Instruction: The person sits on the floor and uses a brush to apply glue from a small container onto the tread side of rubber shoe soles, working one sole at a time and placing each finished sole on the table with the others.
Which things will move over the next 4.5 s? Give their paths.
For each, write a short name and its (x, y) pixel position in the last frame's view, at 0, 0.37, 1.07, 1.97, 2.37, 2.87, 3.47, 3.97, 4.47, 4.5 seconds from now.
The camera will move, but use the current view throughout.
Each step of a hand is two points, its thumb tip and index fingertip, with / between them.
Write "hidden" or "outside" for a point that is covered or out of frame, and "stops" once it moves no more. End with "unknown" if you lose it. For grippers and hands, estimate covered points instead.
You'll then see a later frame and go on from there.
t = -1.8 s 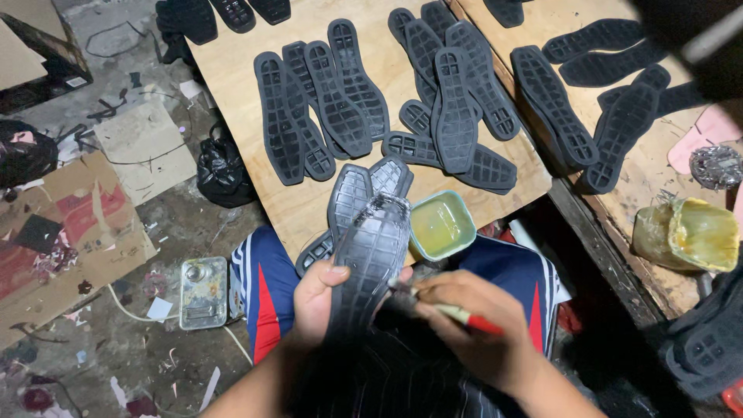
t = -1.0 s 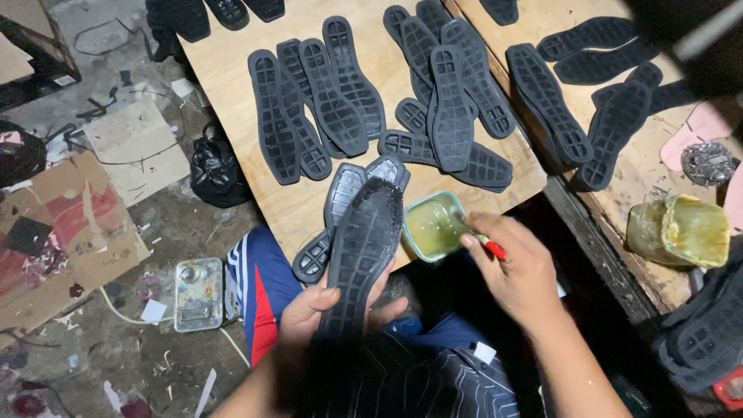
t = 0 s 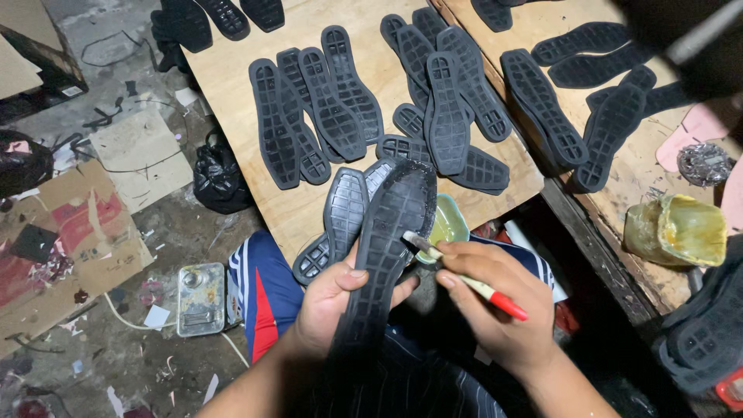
brush with cream handle and red tip: (464, 276) (459, 282) (450, 286) (474, 249) (463, 276) (465, 269) (449, 337) (423, 333) (478, 271) (474, 252)
black rubber shoe sole: (381, 255) (382, 249) (381, 249) (353, 244) (390, 235) (395, 230) (371, 181) (373, 170) (355, 180) (352, 186)
left hand: (359, 275)/(389, 229) (357, 265)/(390, 221) (360, 254)/(398, 231) (327, 252)/(345, 186) (363, 256)/(377, 180) (370, 251)/(386, 170) (351, 212)/(340, 130) (356, 200)/(338, 119) (323, 192)/(348, 140) (319, 194)/(346, 141)
right hand: (441, 287)/(446, 271) (436, 289)/(445, 273) (436, 293)/(441, 274) (469, 249)/(470, 241) (462, 280)/(462, 262) (448, 285)/(456, 267) (426, 336)/(432, 316) (413, 346)/(419, 328) (460, 279)/(462, 257) (458, 266)/(459, 245)

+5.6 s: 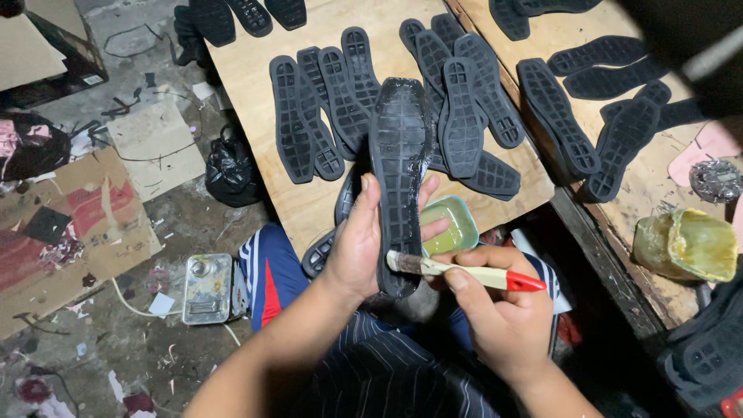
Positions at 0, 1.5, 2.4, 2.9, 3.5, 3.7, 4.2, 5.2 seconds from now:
brush with cream handle and red tip: (467, 273) (447, 289) (485, 234) (483, 252) (458, 267) (483, 226) (498, 223) (423, 287)
black rubber shoe sole: (399, 188) (411, 237) (332, 250) (399, 263) (399, 270) (391, 280) (383, 286) (393, 229)
left hand: (362, 182)/(417, 168) (336, 205)/(421, 194) (249, 204)/(358, 186) (340, 212)/(408, 187) (343, 203)/(424, 195) (341, 215)/(424, 210) (331, 228)/(417, 220) (329, 170)/(406, 158)
right hand: (458, 281)/(465, 265) (430, 300)/(433, 282) (473, 244)/(478, 229) (474, 259)/(482, 243) (442, 275)/(446, 263) (466, 232)/(474, 215) (482, 225)/(495, 215) (409, 292)/(415, 282)

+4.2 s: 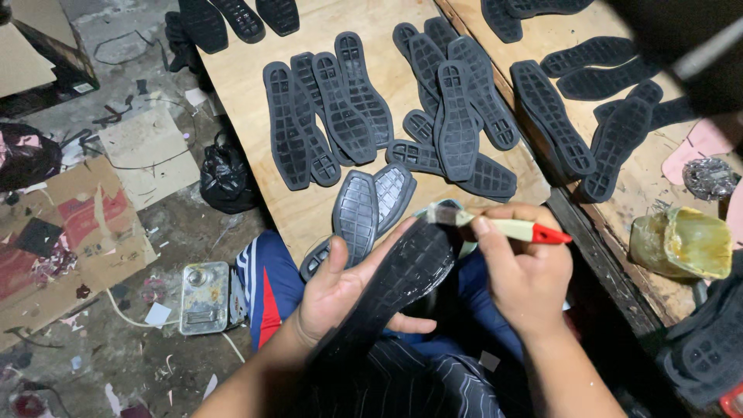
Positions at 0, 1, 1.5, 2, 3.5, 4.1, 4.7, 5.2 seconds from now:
brush with cream handle and red tip: (497, 226) (424, 292) (406, 311) (499, 242) (453, 316) (435, 349) (440, 337) (493, 255)
black rubber shoe sole: (383, 293) (392, 235) (373, 211) (357, 225) (379, 201) (382, 210) (373, 212) (395, 243)
left hand: (330, 236)/(415, 225) (326, 177)/(403, 163) (305, 157)/(382, 138) (293, 175)/(358, 156) (328, 167)/(387, 151) (322, 172)/(398, 158) (310, 172)/(388, 158) (332, 203)/(421, 206)
right hand: (481, 229)/(493, 218) (409, 298)/(415, 287) (401, 333)/(395, 317) (481, 245)/(490, 231) (425, 324)/(432, 310) (401, 361)/(402, 332) (420, 346)/(422, 329) (469, 256)/(474, 241)

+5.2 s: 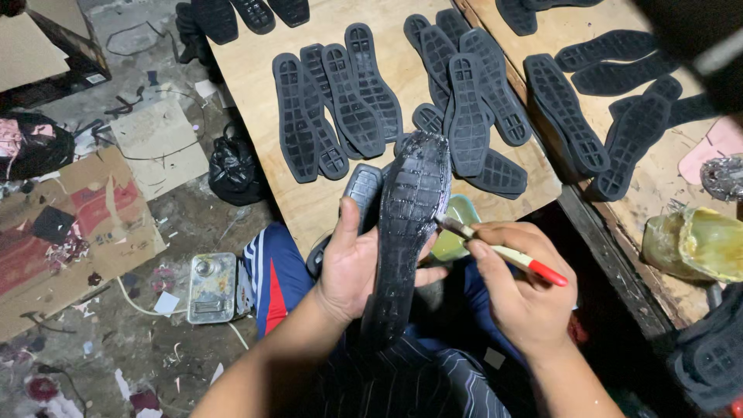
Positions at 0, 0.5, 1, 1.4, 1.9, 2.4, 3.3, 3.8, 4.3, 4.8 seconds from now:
brush with cream handle and red tip: (502, 252) (544, 243) (544, 231) (535, 228) (519, 209) (510, 221) (425, 285) (447, 249) (448, 322) (425, 273)
black rubber shoe sole: (402, 238) (381, 265) (366, 279) (363, 292) (371, 300) (375, 292) (386, 253) (393, 247) (364, 215) (356, 201)
left hand: (340, 196)/(429, 201) (329, 220)/(420, 226) (317, 240)/(409, 250) (321, 249)/(410, 263) (349, 265)/(415, 263) (338, 248)/(414, 262) (328, 193)/(421, 198) (332, 178)/(423, 191) (297, 166)/(368, 148) (295, 167)/(338, 131)
right hand: (476, 252)/(482, 238) (515, 238)/(523, 227) (520, 227)/(522, 217) (519, 222)/(520, 213) (502, 207)/(499, 204) (491, 216)/(496, 206) (397, 291)/(400, 274) (426, 254)/(431, 240) (424, 328)/(421, 308) (394, 318)/(420, 235)

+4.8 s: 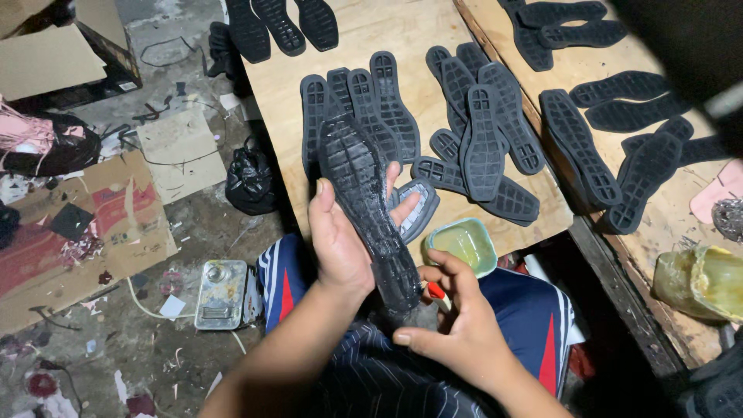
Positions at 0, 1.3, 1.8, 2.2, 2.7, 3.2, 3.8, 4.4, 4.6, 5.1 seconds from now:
brush with cream handle and red tip: (437, 294) (404, 30) (375, 24) (367, 23) (418, 73) (382, 302) (391, 286) (475, 249) (519, 247) (495, 268)
black rubber shoe sole: (371, 218) outside (351, 3) outside (354, 26) stops
black rubber shoe sole: (380, 237) (380, 237) (380, 237) (380, 237) (380, 237) (380, 237) (373, 263) outside (253, 347) (324, 336)
left hand: (319, 182)/(361, 150) (303, 241)/(271, 213) (313, 240)/(282, 213) (311, 240)/(283, 218) (307, 229)/(277, 203) (338, 281)/(329, 259) (372, 330)/(352, 288) (256, 348)/(190, 283) (172, 259)/(239, 254) (297, 281)/(336, 270)
right hand: (403, 337)/(433, 256) (370, 5)/(383, 25) (357, 40)/(390, 7) (352, 42)/(382, 6) (400, 86)/(404, 75) (396, 302)/(374, 257) (390, 299)/(392, 267) (466, 255)/(471, 245) (515, 238)/(511, 240) (515, 252)/(496, 260)

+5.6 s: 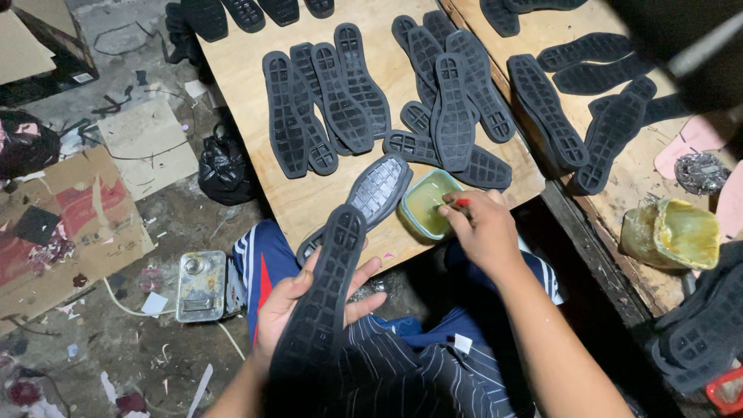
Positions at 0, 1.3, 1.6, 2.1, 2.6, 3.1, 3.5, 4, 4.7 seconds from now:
brush with cream handle and red tip: (455, 204) (461, 274) (485, 240) (494, 239) (456, 275) (470, 261) (422, 298) (481, 200) (477, 243)
black rubber shoe sole: (319, 302) (368, 303) (366, 302) (358, 298) (356, 295) (358, 299) (361, 300) (342, 288) (347, 268)
left hand: (307, 274)/(345, 233) (371, 295)/(394, 225) (367, 292)/(395, 226) (353, 290)/(383, 225) (343, 281)/(378, 220) (346, 284)/(385, 226) (359, 279)/(390, 231) (334, 257)/(369, 229) (317, 270)/(375, 230)
right hand: (443, 211)/(449, 202) (442, 272)/(452, 253) (461, 240)/(472, 225) (469, 239)/(476, 230) (438, 277)/(444, 264) (446, 268)/(450, 253) (405, 288)/(409, 272) (467, 204)/(468, 197) (476, 233)/(471, 230)

